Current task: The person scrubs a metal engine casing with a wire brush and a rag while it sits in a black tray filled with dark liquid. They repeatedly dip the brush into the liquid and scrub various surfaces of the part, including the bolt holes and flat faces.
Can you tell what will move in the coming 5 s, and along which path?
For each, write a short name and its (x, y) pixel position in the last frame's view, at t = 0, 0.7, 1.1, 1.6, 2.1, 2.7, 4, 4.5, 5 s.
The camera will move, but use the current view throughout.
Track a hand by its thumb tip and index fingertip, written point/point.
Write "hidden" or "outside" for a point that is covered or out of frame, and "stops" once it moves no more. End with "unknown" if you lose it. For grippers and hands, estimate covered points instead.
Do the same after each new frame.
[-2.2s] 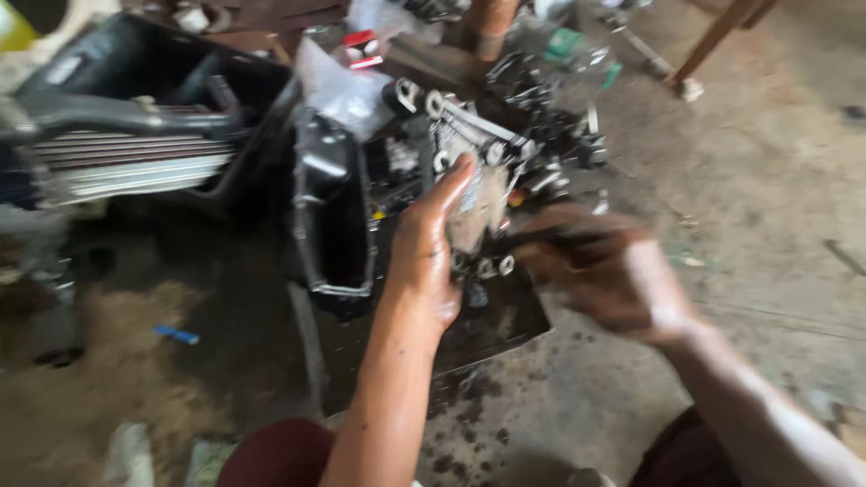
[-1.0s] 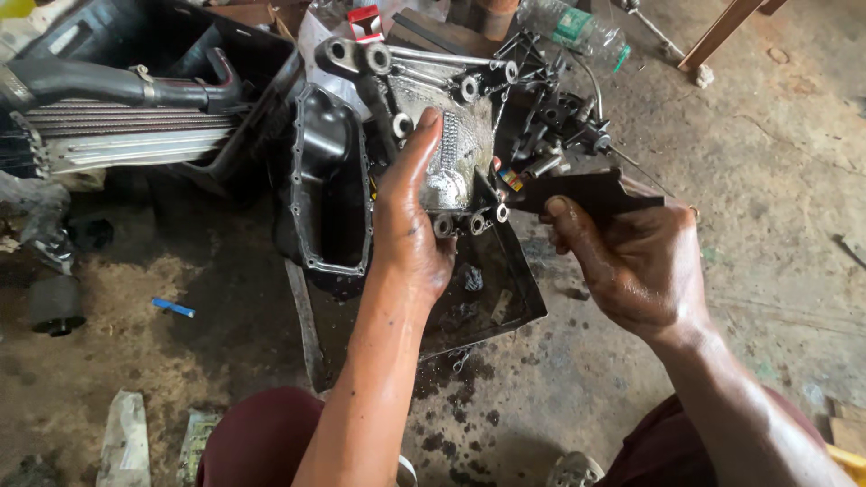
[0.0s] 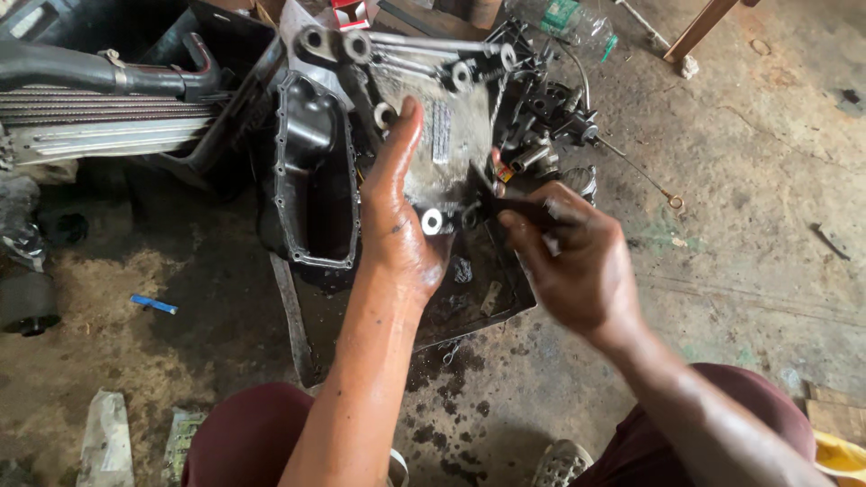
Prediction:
silver metal engine casing: (433, 129) (437, 137) (433, 133) (433, 126) (435, 126) (426, 128) (423, 133) (424, 117) (410, 111)
flat black abrasive scrubbing sheet: (530, 212) (527, 211) (540, 215) (557, 207) (564, 197) (541, 196) (514, 199) (525, 201) (527, 197)
left hand: (404, 110)/(451, 96) (412, 123)/(459, 114) (406, 129)/(433, 106) (414, 120)/(433, 96) (415, 126)/(424, 99) (415, 143)/(425, 121) (424, 136)/(435, 128) (443, 135)/(458, 122) (431, 156)/(431, 178)
right hand: (515, 216)/(506, 216) (506, 226)/(510, 236) (520, 220)/(519, 211) (536, 208)/(531, 208) (543, 199)/(541, 202) (524, 201)/(526, 221) (492, 201)/(489, 195) (496, 200)/(496, 190) (503, 197)/(503, 200)

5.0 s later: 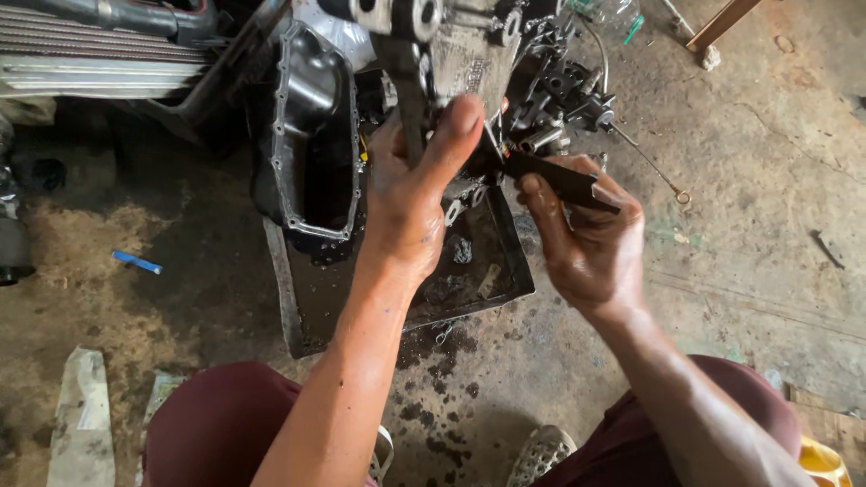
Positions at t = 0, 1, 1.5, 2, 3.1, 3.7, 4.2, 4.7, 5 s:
silver metal engine casing: (447, 74) (467, 85) (470, 86) (480, 92) (473, 90) (477, 95) (483, 95) (462, 117) (477, 119)
flat black abrasive scrubbing sheet: (558, 181) (556, 177) (556, 174) (537, 214) (528, 210) (558, 176) (553, 187) (534, 199) (543, 194)
left hand: (469, 127)/(458, 152) (452, 177)/(441, 158) (453, 163)/(446, 147) (464, 164)/(457, 152) (445, 162)/(434, 151) (467, 171)/(459, 161) (460, 169)/(465, 150) (405, 149)/(417, 119) (421, 142)/(436, 121)
right hand: (533, 179)/(530, 183) (523, 196)/(514, 193) (517, 203)/(508, 208) (516, 212)/(505, 203) (513, 207)/(503, 211) (520, 196)/(512, 200) (512, 215)/(510, 210) (509, 208)/(510, 194) (523, 204)/(519, 194)

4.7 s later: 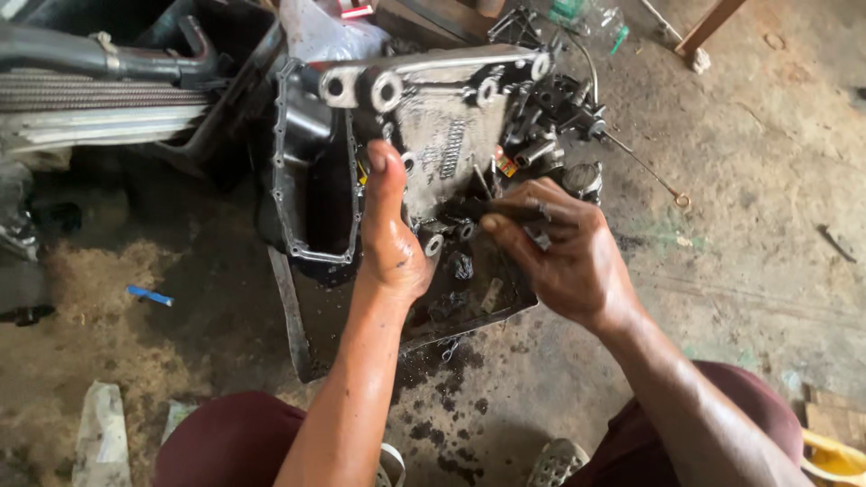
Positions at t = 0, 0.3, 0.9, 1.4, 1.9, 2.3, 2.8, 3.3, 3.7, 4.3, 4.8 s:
silver metal engine casing: (440, 135) (453, 136) (439, 136) (437, 142) (441, 147) (437, 149) (464, 156) (452, 156) (467, 158) (488, 169) (482, 169)
flat black abrasive scrubbing sheet: (507, 212) (516, 207) (498, 219) (486, 243) (470, 281) (477, 267) (479, 282) (486, 287) (477, 281) (501, 317) (494, 303)
left hand: (385, 169)/(398, 139) (398, 162)/(415, 140) (334, 156)/(405, 96) (349, 134)/(452, 114) (350, 136)/(459, 121) (355, 136)/(460, 131) (384, 134)/(483, 137) (366, 127)/(476, 126) (378, 154)/(476, 147) (403, 138)/(500, 141) (399, 138)/(495, 139)
right hand: (483, 223)/(485, 209) (497, 217)/(494, 207) (479, 228)/(465, 233) (481, 243)/(471, 228) (461, 277)/(452, 239) (496, 252)/(460, 235) (465, 276)/(460, 248) (497, 283)/(471, 246) (478, 279)/(469, 245) (499, 306)/(485, 267) (493, 292)/(482, 261)

